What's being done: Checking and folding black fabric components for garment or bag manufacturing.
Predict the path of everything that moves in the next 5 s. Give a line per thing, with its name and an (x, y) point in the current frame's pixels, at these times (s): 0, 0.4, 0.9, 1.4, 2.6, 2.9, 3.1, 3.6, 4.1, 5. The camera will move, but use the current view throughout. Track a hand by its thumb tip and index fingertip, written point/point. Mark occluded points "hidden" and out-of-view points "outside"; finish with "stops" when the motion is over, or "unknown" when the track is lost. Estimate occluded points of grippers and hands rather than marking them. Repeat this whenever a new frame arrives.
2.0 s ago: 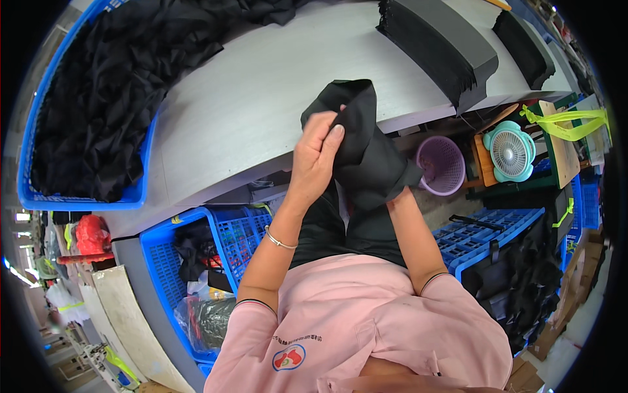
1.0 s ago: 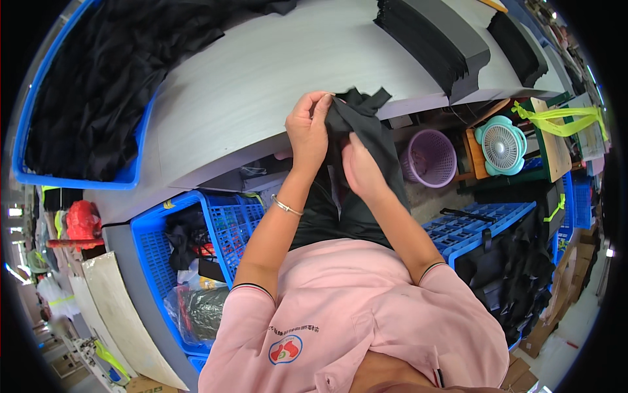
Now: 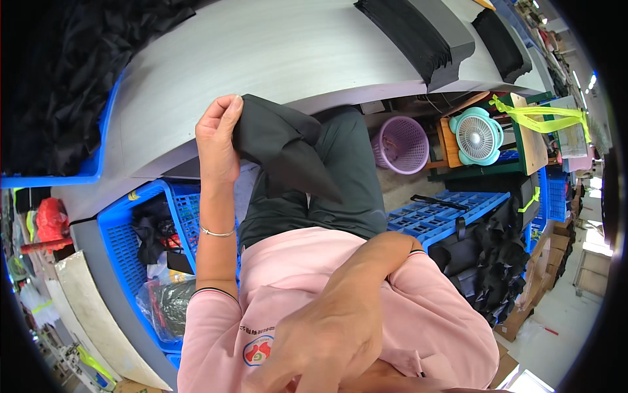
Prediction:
black fabric sleeve with strap loop: (280, 142) (287, 175) (338, 199) (290, 171) (267, 162) (257, 140) (253, 96) (254, 68) (280, 59) (283, 58)
left hand: (236, 100)/(242, 98) (278, 141)/(279, 139) (316, 167)/(335, 163) (335, 97)/(334, 89) (284, 127)/(288, 96) (278, 139)/(283, 113) (257, 122)/(255, 105) (195, 89)/(189, 82) (288, 110)/(288, 101) (269, 90)/(263, 88)
right hand: outside (299, 135)/(300, 123) (292, 135)/(291, 141) (296, 167)/(293, 169) (309, 134)/(318, 100) (336, 152)/(333, 144) (329, 66)/(322, 57) (298, 102)/(306, 88) (292, 97)/(299, 93) (304, 91)/(308, 86)

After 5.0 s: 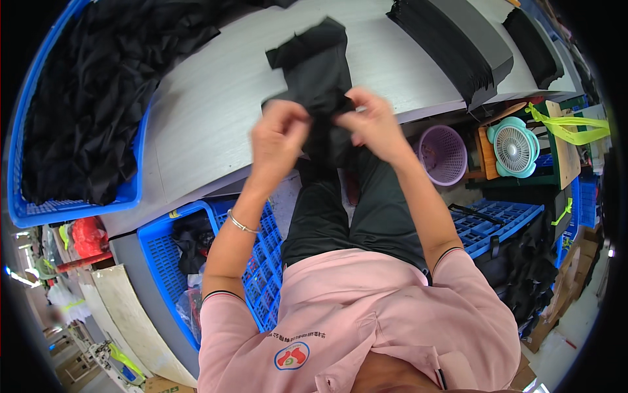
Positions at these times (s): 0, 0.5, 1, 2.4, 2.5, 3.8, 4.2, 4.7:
black fabric sleeve with strap loop: (319, 86) (320, 77) (323, 75) (308, 70) (308, 70) (294, 79) (377, 104) (397, 119)
gray foam insert sheet: hidden hidden hidden (394, 154) (392, 155) (344, 151) (371, 179) (384, 191)
left hand: (308, 121)/(301, 119) (304, 113)/(294, 101) (314, 83)/(311, 74) (403, 176)/(417, 159) (403, 177)/(415, 161) (324, 147)/(356, 120) (345, 194)/(335, 147) (360, 177)/(355, 142)
right hand: (343, 120)/(348, 114) (356, 106)/(355, 96) (426, 72)/(434, 57) (416, 205)/(410, 202) (415, 205)/(411, 199) (367, 167)/(357, 141) (391, 126)/(381, 110) (411, 135)/(395, 117)

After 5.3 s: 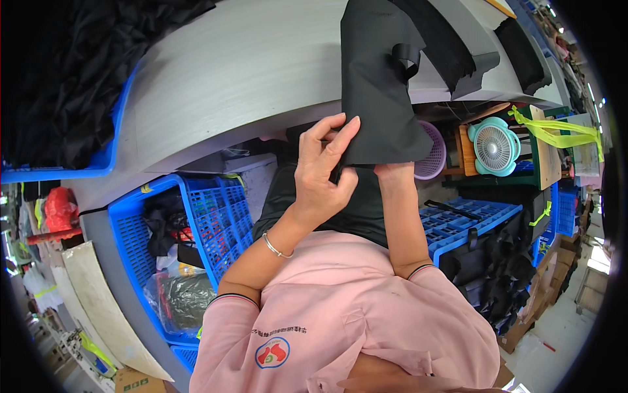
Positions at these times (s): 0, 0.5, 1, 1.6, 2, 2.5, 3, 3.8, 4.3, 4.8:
black fabric sleeve with strap loop: (379, 88) (347, 83) (354, 69) (324, 69) (324, 77) (320, 78) (335, 102) (354, 168) (341, 162) (348, 169)
gray foam insert sheet: hidden hidden hidden hidden hidden (323, 135) (341, 165) (354, 146) (341, 140) (351, 154)
left hand: (345, 161)/(357, 123) (297, 135)/(295, 115) (325, 133)/(334, 133) (319, 130)/(328, 150) (309, 145)/(320, 151) (320, 140)/(336, 145) (330, 168)/(343, 176) (331, 168)/(335, 156) (335, 163)/(332, 153) (334, 160)/(336, 151)
right hand: (394, 111)/(379, 96) (345, 132)/(340, 117) (320, 124)/(320, 112) (296, 113)/(302, 105) (311, 142)/(311, 129) (351, 141)/(359, 126) (401, 126)/(393, 117) (379, 162)/(379, 161) (361, 167)/(363, 162) (378, 155)/(376, 155)

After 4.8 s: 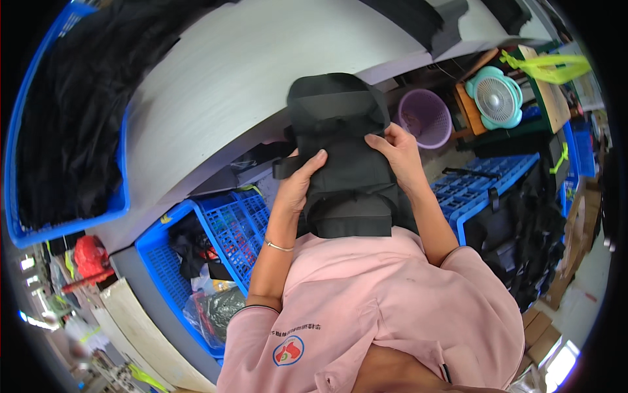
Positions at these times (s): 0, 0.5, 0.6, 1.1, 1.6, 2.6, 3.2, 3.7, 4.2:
black fabric sleeve with strap loop: (345, 157) (314, 162) (314, 144) (527, 171) (532, 185) (536, 205) (531, 197) hidden hidden
left hand: (326, 153)/(327, 143) (315, 155)/(314, 146) (321, 146)/(317, 131) (350, 166)/(345, 145) (273, 133)/(274, 125) (207, 116)/(207, 114) (209, 120)/(209, 116) (240, 107)/(240, 103) (169, 68)/(163, 63)
right hand: (368, 137)/(368, 137) (360, 151)/(364, 147) (369, 164)/(367, 152) (538, 196)/(530, 186) (527, 201)/(529, 200) (551, 226)/(545, 231) (539, 252)/(545, 248) (420, 92)/(418, 72) (334, 70)/(330, 56)

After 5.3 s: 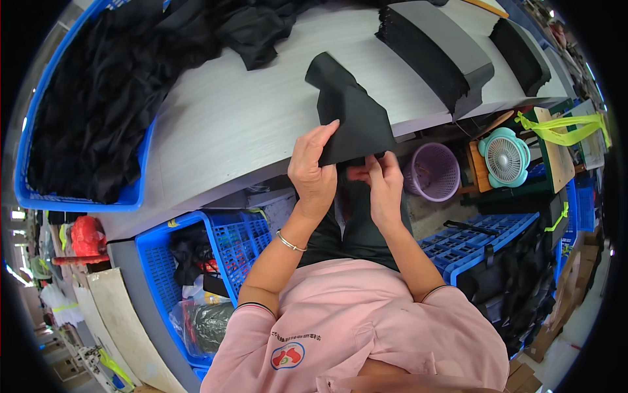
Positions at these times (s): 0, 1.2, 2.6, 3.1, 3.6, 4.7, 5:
black fabric sleeve with strap loop: (349, 116) (396, 163) (330, 189) (376, 224) (392, 243) (298, 187) (295, 179)
left hand: (334, 148)/(332, 117) (392, 233)/(389, 232) (293, 130)/(300, 135) (369, 227)/(365, 229) (360, 214)/(377, 209) (331, 176)/(338, 159) (313, 177)/(318, 159)
right hand: (369, 156)/(368, 152) (377, 122)/(374, 105) (377, 263)/(373, 237) (398, 219)/(403, 212) (384, 175)/(380, 190) (351, 149)/(350, 151) (350, 132)/(336, 135)

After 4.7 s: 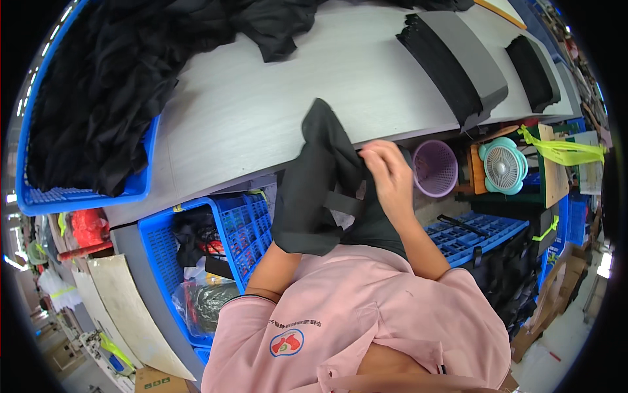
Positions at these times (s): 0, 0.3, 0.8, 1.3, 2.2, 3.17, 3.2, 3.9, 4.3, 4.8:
black fabric sleeve with strap loop: (314, 187) (313, 181) (317, 170) (290, 169) (339, 112) (347, 88) (348, 87) (335, 86) stops
gray foam insert sheet: hidden hidden hidden hidden (468, 56) (468, 56) (468, 56) (467, 49) (470, 58) (405, 189)
left hand: (345, 177)/(351, 161) (327, 177)/(332, 158) (356, 165)/(357, 140) (306, 169)/(311, 153) (315, 127)/(319, 121) (324, 111)/(317, 104) (327, 112)/(318, 104) (316, 130)/(284, 110) (355, 163)/(359, 149) (368, 177)/(412, 182)
right hand: (368, 157)/(366, 157) (372, 146)/(358, 147) (370, 150)/(378, 126) (374, 175)/(380, 168) (358, 135)/(352, 128) (371, 118)/(373, 112) (369, 120)/(374, 112) (461, 77)/(478, 64) (461, 104)/(465, 99) (396, 228)/(396, 224)

